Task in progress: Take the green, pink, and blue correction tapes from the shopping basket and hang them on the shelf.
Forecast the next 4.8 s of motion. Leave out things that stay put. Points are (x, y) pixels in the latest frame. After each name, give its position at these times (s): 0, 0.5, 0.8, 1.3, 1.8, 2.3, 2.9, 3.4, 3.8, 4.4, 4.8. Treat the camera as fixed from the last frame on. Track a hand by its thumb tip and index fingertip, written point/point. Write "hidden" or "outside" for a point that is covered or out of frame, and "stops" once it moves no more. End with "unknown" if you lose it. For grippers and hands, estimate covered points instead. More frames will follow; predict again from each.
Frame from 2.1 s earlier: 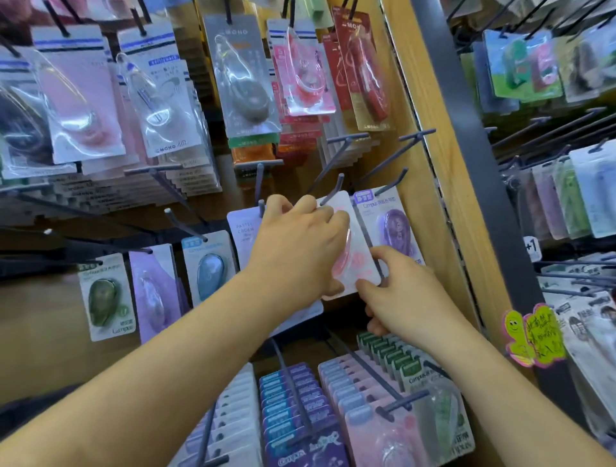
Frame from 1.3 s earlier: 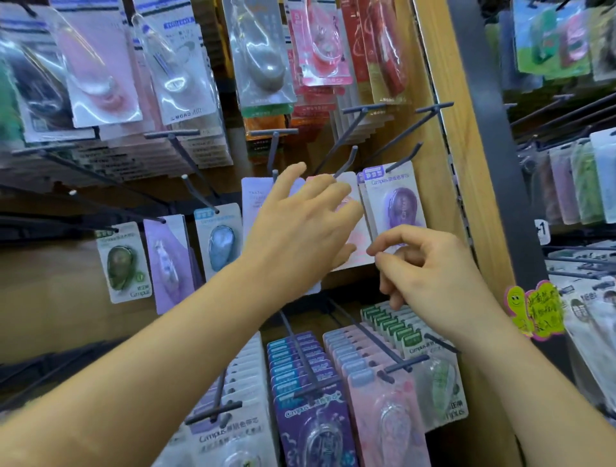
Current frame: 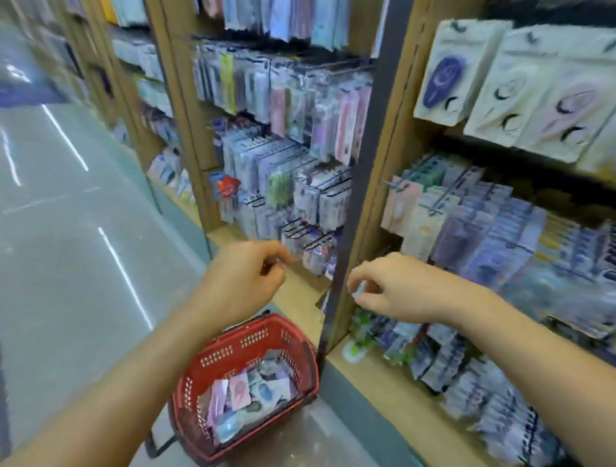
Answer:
pink correction tape pack: (240, 391) (240, 391) (240, 391) (234, 391) (233, 385) (231, 387) (261, 376) (274, 375) (268, 363) (253, 329) (235, 294)
green correction tape pack: hidden hidden (252, 404) (252, 404) (252, 404) (246, 381) (253, 380) (253, 374) (259, 377) (246, 343) (218, 301)
blue correction tape pack: hidden (263, 389) (263, 389) (263, 392) (270, 384) (264, 375) hidden hidden hidden (258, 323) (254, 293)
blue correction tape pack: hidden hidden hidden hidden (286, 397) (264, 395) (268, 396) (271, 396) (267, 377) (259, 343) (254, 320)
left hand: (278, 262)/(293, 264) (169, 378)/(181, 371) (200, 397)/(207, 390) (250, 409)/(235, 412) (241, 395)/(233, 396) (230, 405)/(229, 398) (249, 395)/(257, 386) (249, 382)/(251, 377) (246, 397)/(255, 388) (249, 345)/(250, 346) (226, 303)/(223, 306)
right hand: (352, 292)/(349, 292) (278, 353)/(271, 350) (268, 370)/(263, 366) (264, 396)/(273, 384) (268, 395)/(273, 381) (264, 383)/(256, 381) (261, 387)/(261, 380) (274, 384)/(272, 381) (258, 376)/(258, 374) (258, 326)/(250, 331) (251, 303)/(249, 301)

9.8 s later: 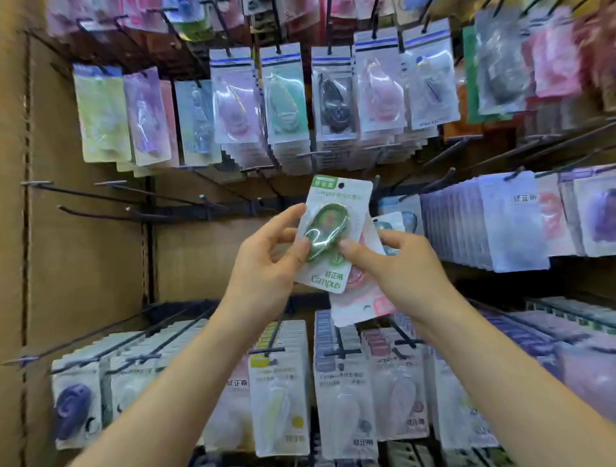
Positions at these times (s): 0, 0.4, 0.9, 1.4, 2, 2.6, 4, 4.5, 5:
pink correction tape pack: (360, 277) (356, 263) (383, 278) (384, 266) (339, 257) (366, 292) (376, 273) (370, 254) (373, 250)
green correction tape pack: (330, 233) (319, 226) (318, 234) (319, 232) (334, 226) (362, 213) stops
blue correction tape pack: (389, 236) (387, 236) (402, 236) (403, 227) (412, 237) (421, 228) (468, 208) (470, 215) (438, 217)
blue correction tape pack: hidden hidden hidden hidden (399, 295) (402, 296) (411, 258) (406, 253) (409, 248)
left hand: (307, 241)/(308, 208) (300, 230)/(298, 207) (310, 239)/(307, 221) (309, 243)/(306, 236) (330, 242)/(339, 238) (398, 266)/(404, 255) (416, 256)/(411, 239) (413, 253)/(413, 236) (415, 253)/(416, 232)
right hand: (340, 241)/(340, 241) (343, 239)/(341, 242) (365, 263)/(368, 261) (373, 255)/(372, 246) (395, 242)/(384, 239) (414, 254)/(426, 195) (467, 205)/(466, 164) (481, 209)/(483, 176) (418, 235)/(437, 196)

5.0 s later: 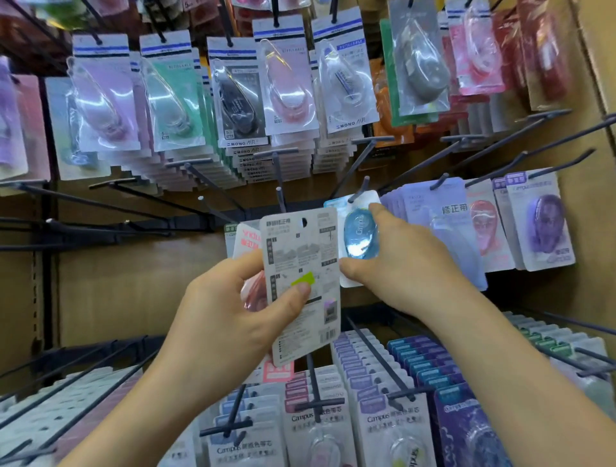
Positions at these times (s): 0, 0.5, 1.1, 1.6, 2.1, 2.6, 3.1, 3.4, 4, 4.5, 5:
pink correction tape pack: (252, 289) (229, 293) (272, 382) (335, 303) (360, 286) (379, 304) (225, 361) (131, 444) outside (533, 391) (583, 206)
blue correction tape pack: (359, 235) (339, 242) (340, 231) stops
blue correction tape pack: (302, 283) (275, 287) (275, 288) (264, 322) (303, 307) (223, 274) outside outside outside (446, 432) (545, 321)
left hand: (307, 291)/(314, 261) (277, 290)/(283, 264) (266, 295)/(284, 272) (237, 311)/(237, 276) (236, 329)/(251, 274) (170, 306)/(186, 308) (115, 373)/(132, 381) outside (126, 416)/outside (469, 282)/(431, 324) (514, 249)/(527, 266)
right hand: (336, 258)/(361, 209) (330, 266)/(355, 220) (281, 257)/(252, 273) (338, 262)/(318, 258) (317, 280)/(344, 252) (370, 280)/(392, 251) (241, 353)/(293, 295) (111, 451)/(221, 386) unknown

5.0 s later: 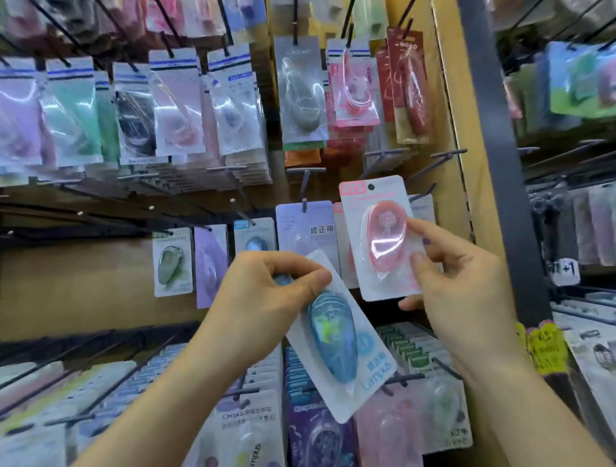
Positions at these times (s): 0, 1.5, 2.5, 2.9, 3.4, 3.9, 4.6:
pink correction tape pack: (383, 237) (365, 243) stops
blue correction tape pack: (334, 335) (316, 320) (218, 325) (230, 248) (237, 257) (249, 256) (245, 264)
left hand: (326, 271)/(328, 287) (305, 256)/(301, 244) (211, 251)/(216, 265) (233, 188)/(231, 193) (221, 246)/(225, 230) (236, 251)/(232, 251) (174, 306)/(187, 315)
right hand: (412, 249)/(404, 216) (323, 274)/(316, 282) (248, 337)/(248, 347) (250, 263)/(245, 281) (255, 269)/(251, 289) (275, 290)/(268, 298) (204, 363)/(197, 362)

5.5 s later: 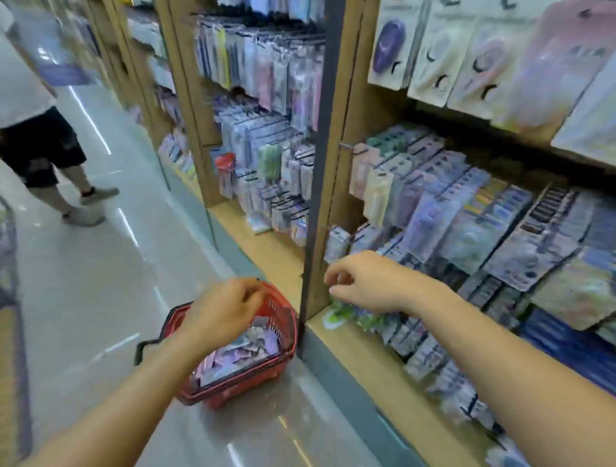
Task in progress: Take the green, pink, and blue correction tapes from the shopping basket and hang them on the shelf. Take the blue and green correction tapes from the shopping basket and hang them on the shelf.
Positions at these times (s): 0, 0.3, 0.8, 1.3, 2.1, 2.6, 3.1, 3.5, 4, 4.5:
blue correction tape pack: hidden (233, 340) (233, 340) (233, 340) (220, 355) (212, 341) (212, 335) (241, 337) (254, 345) (260, 334)
blue correction tape pack: hidden hidden hidden (245, 332) (241, 341) (234, 332) (214, 324) (234, 322) (245, 328) (252, 316)
green correction tape pack: hidden hidden (232, 380) (232, 380) (232, 380) (232, 380) (232, 380) (232, 380) (233, 379) (225, 338)
left hand: (261, 293)/(261, 307) (154, 379)/(170, 374) (159, 356)/(172, 347) (213, 362)/(217, 359) (213, 366)/(213, 360) (211, 356)/(199, 339) (213, 339)/(205, 345) (241, 337)/(237, 344) (224, 379)/(224, 375) (220, 349)/(220, 342)
right hand: (331, 286)/(327, 284) (290, 325)/(283, 320) (263, 310)/(260, 306) (250, 347)/(251, 341) (245, 350)/(248, 339) (239, 335)/(237, 336) (214, 348)/(215, 338) (235, 336)/(241, 323) (250, 345)/(252, 341) (257, 331)/(258, 329)

